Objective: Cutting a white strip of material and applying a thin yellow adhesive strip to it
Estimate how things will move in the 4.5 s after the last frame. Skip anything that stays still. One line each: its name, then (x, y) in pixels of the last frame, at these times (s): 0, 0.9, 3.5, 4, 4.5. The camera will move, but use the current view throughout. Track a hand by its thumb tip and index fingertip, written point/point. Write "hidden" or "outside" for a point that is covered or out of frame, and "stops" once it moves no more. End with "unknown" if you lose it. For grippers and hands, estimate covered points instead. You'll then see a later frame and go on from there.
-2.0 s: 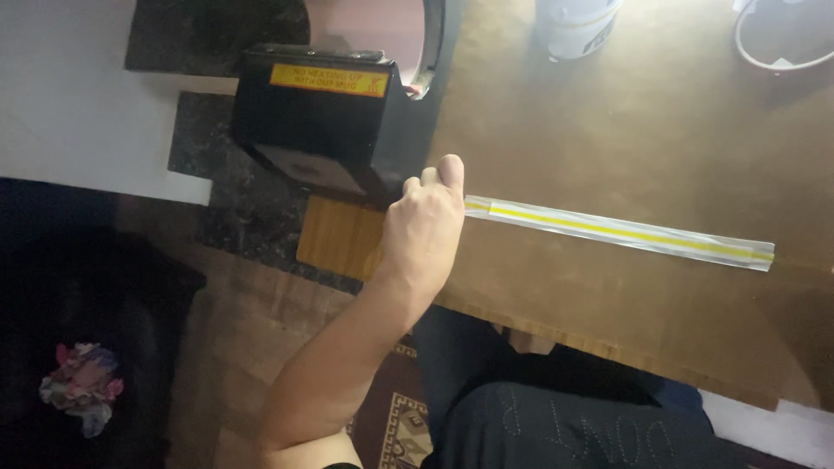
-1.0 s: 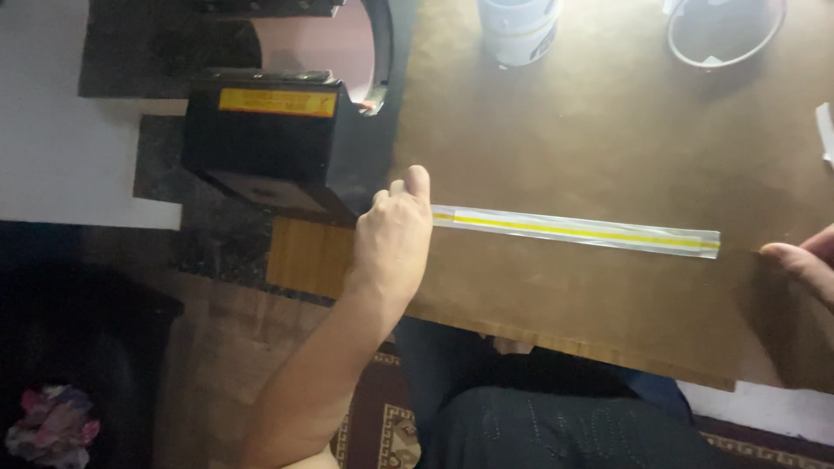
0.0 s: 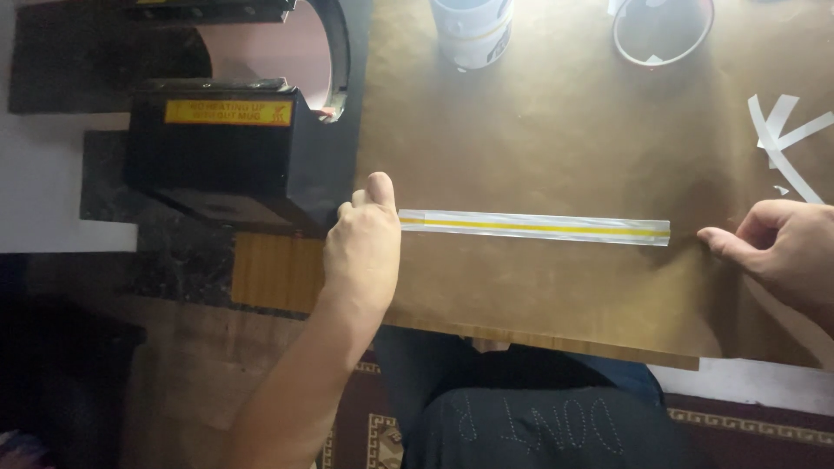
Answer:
left hand: (374, 217)/(374, 195) (365, 213)/(373, 193) (440, 285)/(406, 211) (475, 296)/(440, 214) (469, 278)/(442, 212)
right hand: (703, 233)/(745, 260) (741, 231)/(645, 239) unknown

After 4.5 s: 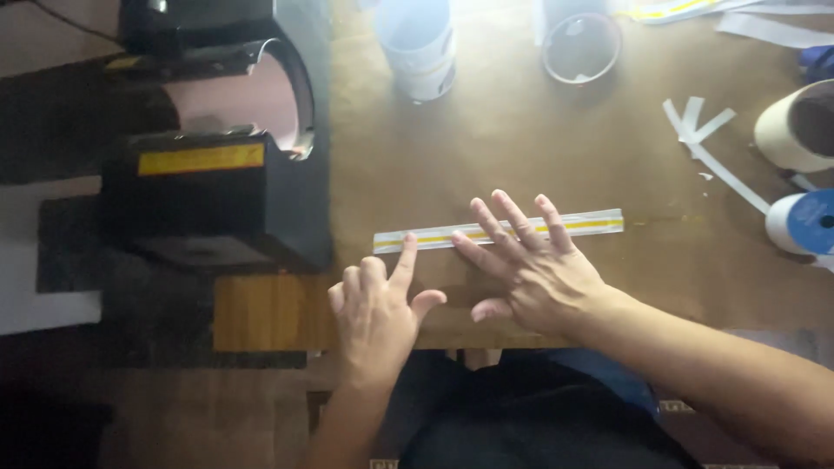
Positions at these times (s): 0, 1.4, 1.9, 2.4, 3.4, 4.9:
left hand: (445, 296)/(412, 236) (438, 300)/(408, 243) (440, 298)/(406, 242) (437, 302)/(403, 242) (487, 307)/(460, 239) (654, 226)/(649, 208)
right hand: (469, 320)/(456, 237) (622, 281)/(617, 225) (527, 312)/(520, 243) (526, 309)/(530, 238) (666, 320)/(656, 304) outside

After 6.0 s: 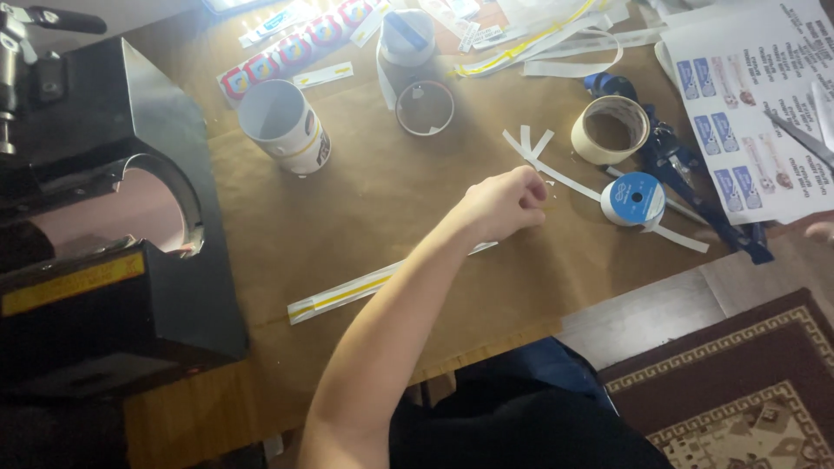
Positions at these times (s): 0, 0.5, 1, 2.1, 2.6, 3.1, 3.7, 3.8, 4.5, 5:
scissors: hidden (590, 295) (561, 271) (568, 269) (567, 269) (569, 269) (755, 195) (757, 188) hidden hidden
short piece of yellow tape: hidden hidden hidden hidden hidden hidden (559, 181) (554, 180) (477, 276) (401, 281)
left hand: (537, 221)/(540, 197) (542, 218)/(545, 217) (538, 215)/(546, 219) (538, 214)/(546, 220) (540, 214)/(547, 220) (542, 214)/(549, 218) (548, 188)/(552, 184) (544, 191)/(548, 184) (479, 283)/(478, 267) (370, 326)/(352, 302)

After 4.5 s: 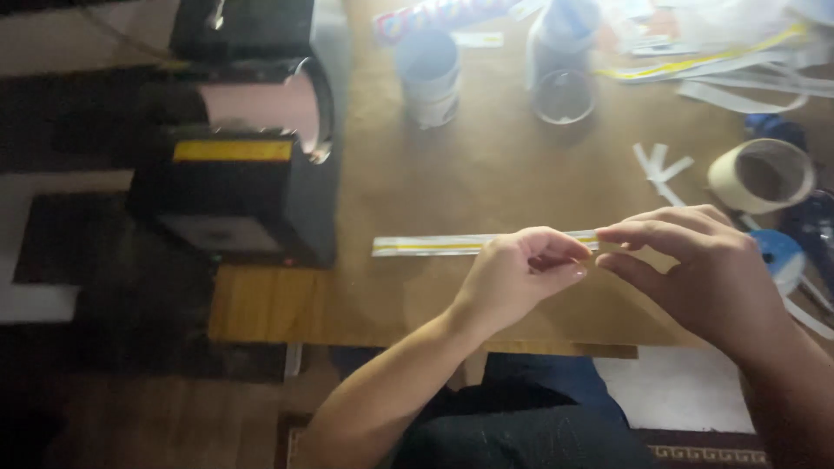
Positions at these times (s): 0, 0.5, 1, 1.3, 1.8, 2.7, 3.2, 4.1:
short piece of yellow tape: (589, 262) (512, 244) (483, 247) (470, 248) stops
left hand: (582, 271)/(585, 256) (458, 279)/(449, 252) (475, 314)/(449, 254) (476, 309)/(450, 252) (485, 310)/(458, 249) (481, 313)/(468, 248) (490, 312)/(464, 259) (462, 343)/(451, 275)
right hand: (603, 262)/(603, 246) (531, 233)/(541, 252) (488, 250)/(495, 255) (481, 239)/(493, 245) (481, 238)/(490, 242) (477, 240)/(476, 226) (510, 216)/(490, 216) (527, 248)/(484, 235)

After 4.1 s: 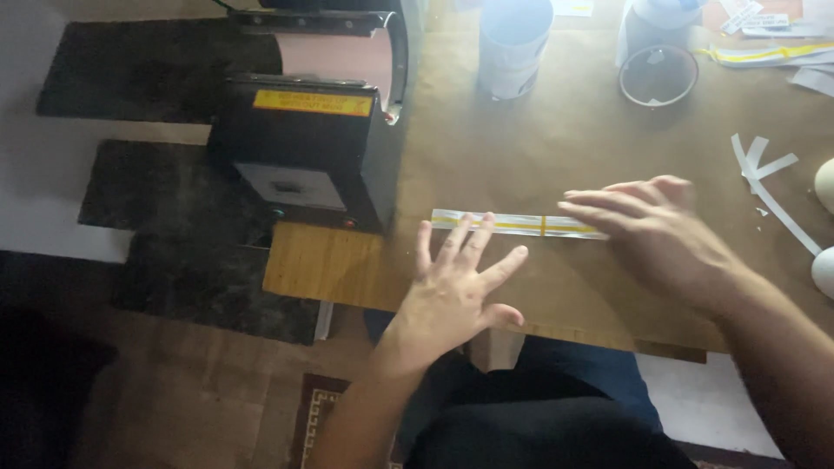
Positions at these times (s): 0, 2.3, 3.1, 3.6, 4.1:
left hand: (527, 320)/(525, 250) (635, 304)/(634, 271) (721, 239)/(760, 228) (747, 230)/(776, 226) (768, 218)/(787, 221)
right hand: (611, 233)/(565, 214) (654, 221)/(676, 234) (796, 291)/(800, 263) outside outside

